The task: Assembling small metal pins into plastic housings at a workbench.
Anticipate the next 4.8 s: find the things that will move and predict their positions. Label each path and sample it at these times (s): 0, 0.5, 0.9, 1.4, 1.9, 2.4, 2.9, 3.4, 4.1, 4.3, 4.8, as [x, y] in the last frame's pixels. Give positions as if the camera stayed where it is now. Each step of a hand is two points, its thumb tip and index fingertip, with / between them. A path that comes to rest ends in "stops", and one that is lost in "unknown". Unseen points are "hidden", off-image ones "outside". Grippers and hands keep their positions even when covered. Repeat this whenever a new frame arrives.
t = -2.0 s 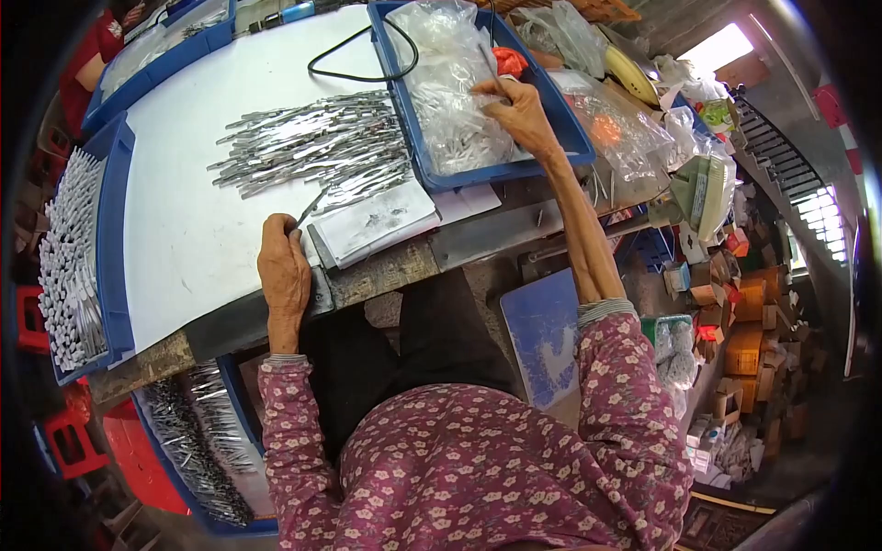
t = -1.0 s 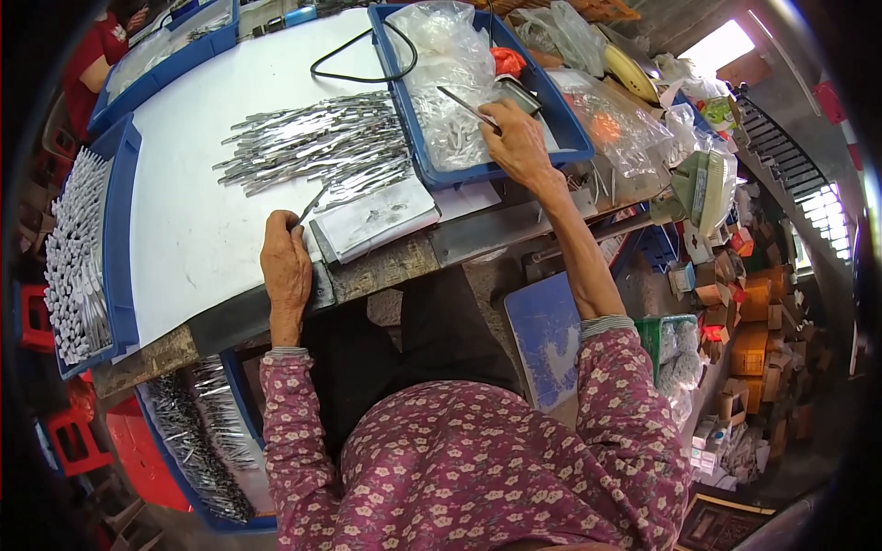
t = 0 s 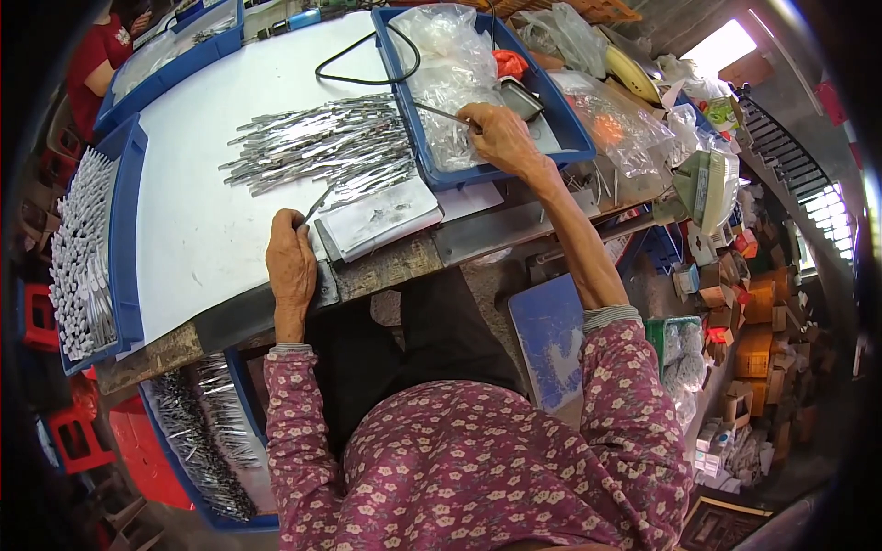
small hammer with thin metal handle: [458, 118] [452, 123] [504, 101] [524, 103] [517, 145] [460, 181] [453, 234] [441, 292] [423, 325] [410, 323] [412, 286]
slim silver metal strip: [317, 205] [318, 203] [316, 205] [307, 200] [314, 195] [323, 199] [303, 206] [311, 246] [385, 314] [374, 316] [378, 332]
small white plastic sleeve: hidden hidden hidden hidden [471, 178] [416, 210] [413, 253] [412, 299] [386, 345] [378, 355] [375, 371]
left hand: [301, 225]/[298, 220] [302, 225]/[300, 221] [302, 226]/[299, 222] [295, 220]/[292, 216] [303, 218]/[299, 215] [315, 224]/[310, 218] [299, 219]/[296, 214] [312, 270]/[308, 268] [374, 326]/[372, 323] [364, 329]/[362, 325] [359, 344]/[356, 341]
right hand: [475, 130]/[465, 120] [467, 136]/[464, 130] [478, 118]/[477, 118] [490, 113]/[491, 113] [476, 165]/[471, 157] [418, 209]/[414, 195] [412, 261]/[411, 255] [417, 314]/[416, 304] [402, 349]/[397, 335] [421, 328]/[421, 310] [428, 297]/[431, 290]

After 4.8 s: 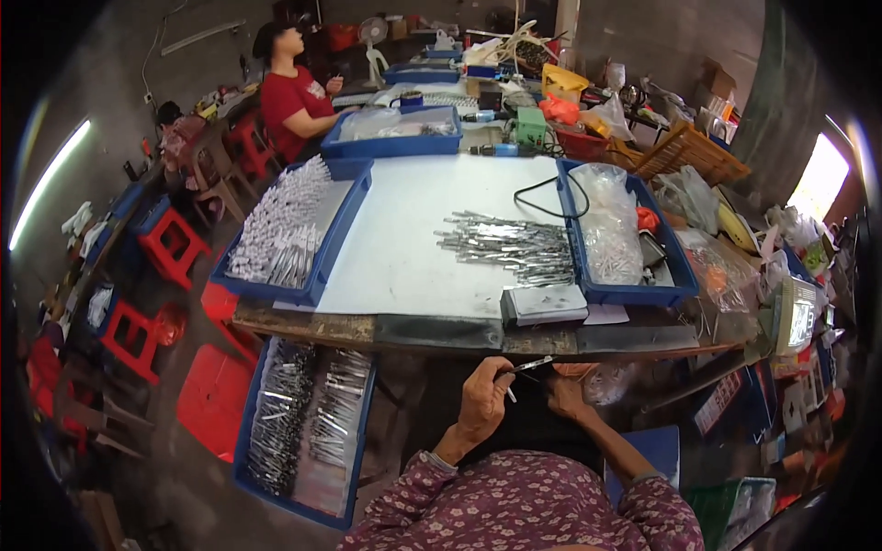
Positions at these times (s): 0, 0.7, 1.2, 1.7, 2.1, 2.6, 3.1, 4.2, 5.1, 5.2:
small hammer with thin metal handle: [537, 382] [540, 393] hidden hidden hidden hidden [584, 383] hidden hidden hidden
small white plastic sleeve: [511, 394] [507, 400] [504, 399] [509, 401] [511, 403] [510, 403] [502, 400] [515, 388] [521, 385] [526, 382]
right hand: [547, 394]/[551, 390] [549, 402]/[553, 399] [568, 394]/[570, 386] [564, 373]/[562, 359] [556, 375]/[558, 371] [547, 396]/[553, 395] [574, 397]/[568, 399] [548, 361]/[547, 356] [570, 391]/[569, 382] [555, 354]/[554, 347]

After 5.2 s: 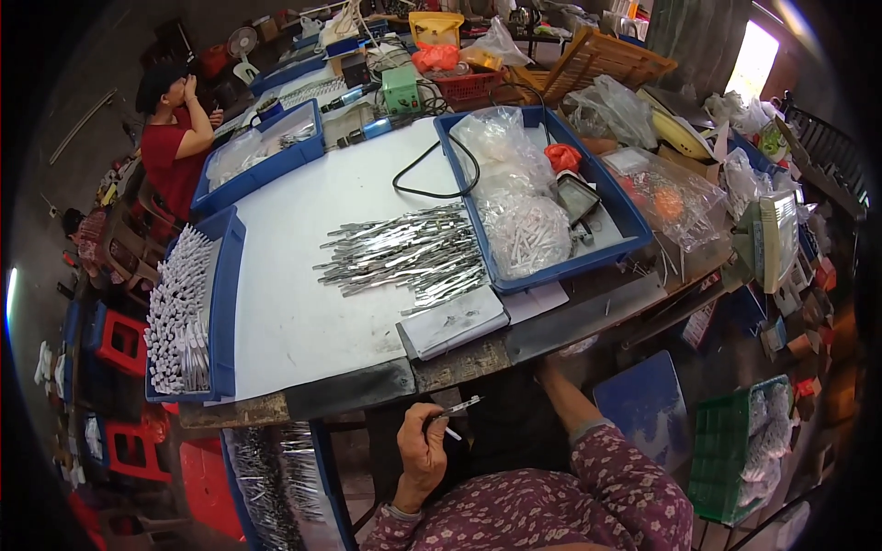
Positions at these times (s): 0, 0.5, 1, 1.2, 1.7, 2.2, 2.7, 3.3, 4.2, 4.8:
small hammer with thin metal handle: hidden hidden hidden hidden [584, 406] [483, 440] [492, 430] [498, 450] [507, 481] [504, 453]
slim silver metal strip: [456, 408] [460, 411] [458, 419] [442, 422] [431, 426] [443, 415] [431, 415] [465, 446] [462, 448] [457, 436]
small white plastic sleeve: [452, 434] [453, 437] [448, 444] [435, 451] [425, 462] [435, 449] [447, 442] [467, 439] [457, 450] [453, 438]
left hand: [443, 415]/[438, 412] [443, 420]/[439, 417] [439, 428]/[437, 424] [426, 435]/[423, 430] [412, 442]/[408, 439] [425, 434]/[420, 431] [419, 433]/[413, 429] [454, 449]/[457, 438] [460, 453]/[460, 435] [446, 445]/[452, 427]
right hand: [503, 344]/[500, 334] [506, 347]/[503, 337] [523, 366]/[520, 355] [527, 361]/[523, 352] [557, 413]/[548, 409] [445, 452]/[445, 441] [455, 451]/[457, 446] [485, 448]/[477, 442] [484, 456]/[469, 452] [500, 438]/[466, 438]

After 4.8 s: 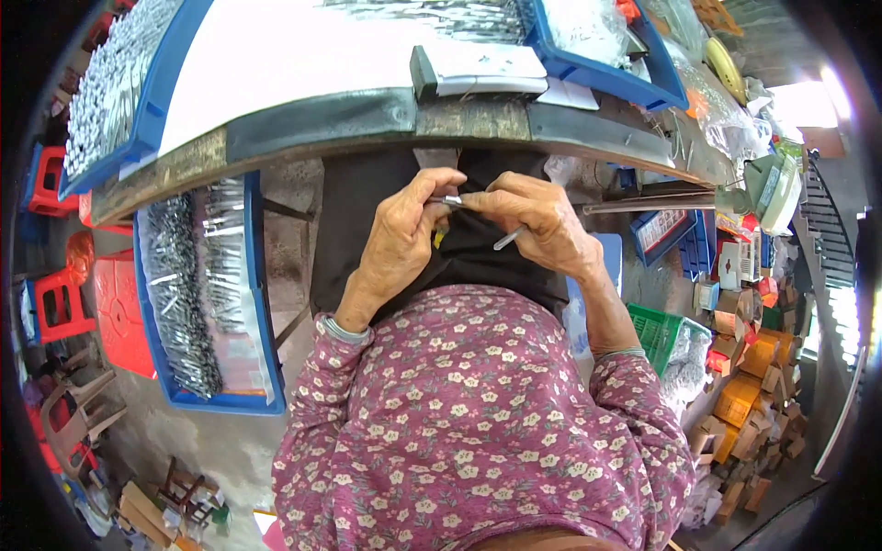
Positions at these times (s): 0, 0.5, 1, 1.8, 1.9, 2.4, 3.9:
small hammer with thin metal handle: [513, 237] [520, 152] [519, 106] [516, 40] [530, 49] [507, 27] [562, 109]
slim silver metal strip: [455, 201] [466, 118] [478, 73] [458, 68] [463, 66] [459, 73] [480, 71]
small white plastic sleeve: [452, 200] [466, 116] hidden hidden hidden hidden hidden
left hand: [439, 209]/[460, 181] [445, 124]/[450, 110] [438, 69]/[442, 63] [435, 74]/[434, 68] [439, 73]/[436, 68] [440, 70]/[439, 66] [451, 110]/[448, 39]
right hand: [508, 218]/[472, 202] [526, 134]/[491, 111] [516, 36]/[500, 13] [486, 42]/[505, 27] [488, 49]/[505, 38] [475, 33]/[484, 33] [541, 106]/[539, 94]

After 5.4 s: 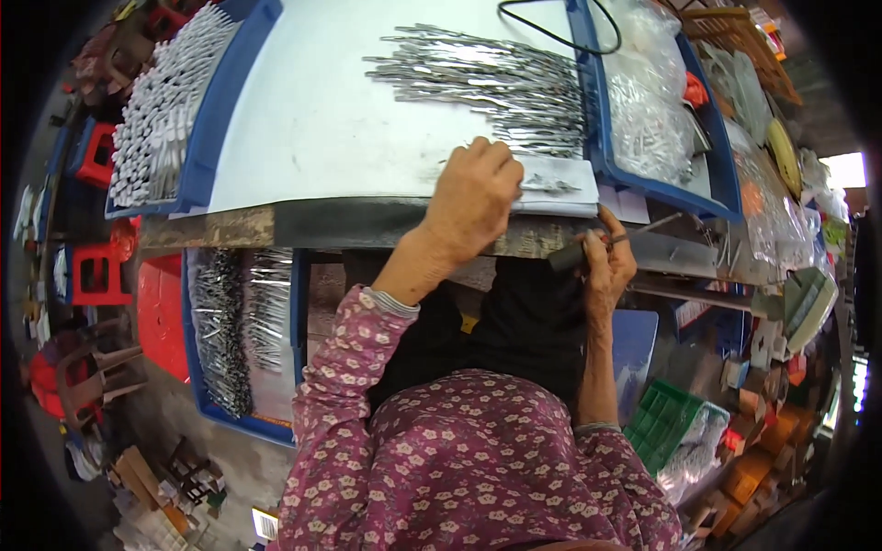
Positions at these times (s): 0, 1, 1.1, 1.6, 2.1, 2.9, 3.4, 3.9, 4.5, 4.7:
small hammer with thin metal handle: [611, 241] [611, 239] [612, 242] [651, 254] [632, 127] [698, 127] [648, 176] [582, 269] [548, 336] [548, 336]
slim silver metal strip: [535, 189] [330, 143] stops
slim silver metal strip: hidden hidden hidden hidden [488, 167] [516, 230] [535, 253] [520, 258] [512, 265] [513, 265]
small white plastic sleeve: hidden hidden hidden hidden hidden [656, 135] [584, 199] [521, 255] [521, 265] [520, 265]
left hand: [511, 190]/[511, 182] [420, 106]/[425, 92] [418, 105]/[423, 91] [412, 96]/[419, 88] [441, 169]/[441, 166] [481, 237]/[483, 230] [512, 253]/[514, 234] [519, 267]/[516, 243] [511, 273]/[520, 242] [514, 275]/[522, 242]
right hand: [593, 233]/[597, 208] [589, 236]/[594, 208] [589, 236]/[594, 208] [627, 251]/[623, 221] [645, 147]/[647, 139] [671, 126]/[667, 132] [604, 196]/[604, 191] [557, 264]/[550, 250] [559, 297]/[544, 278] [558, 297]/[544, 277]

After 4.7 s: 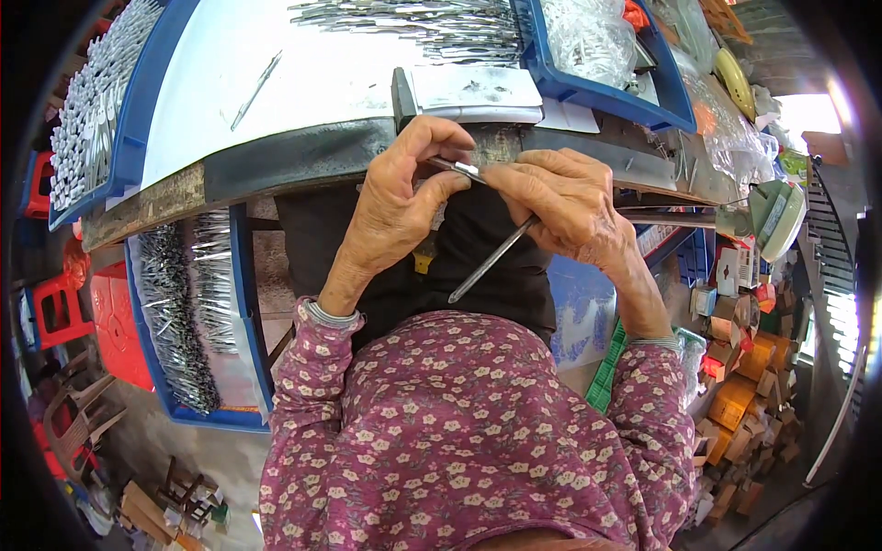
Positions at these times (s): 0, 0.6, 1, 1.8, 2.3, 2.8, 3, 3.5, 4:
small hammer with thin metal handle: [510, 242] [506, 205] [494, 103] [538, 41] [616, 46] [586, 94] [581, 124] [555, 167] [543, 178]
slim silver metal strip: [458, 169] [460, 153] [465, 84] [461, 94] [471, 93] [483, 90] [477, 90] [243, 72] [243, 86]
left hand: [460, 181]/[465, 143] [454, 163]/[465, 130] [435, 94]/[430, 90] [427, 104]/[428, 102] [428, 103]/[426, 102] [438, 96]/[437, 90] [447, 101]/[454, 91] [233, 97]/[231, 96] [322, 56]/[325, 51]
right hand: [514, 202]/[494, 173] [527, 188]/[491, 158] [517, 99]/[494, 81] [483, 51]/[487, 35] [546, 38]/[550, 31] [535, 91]/[545, 90] [543, 121]/[543, 115] [521, 170]/[522, 164] [511, 182]/[514, 176]

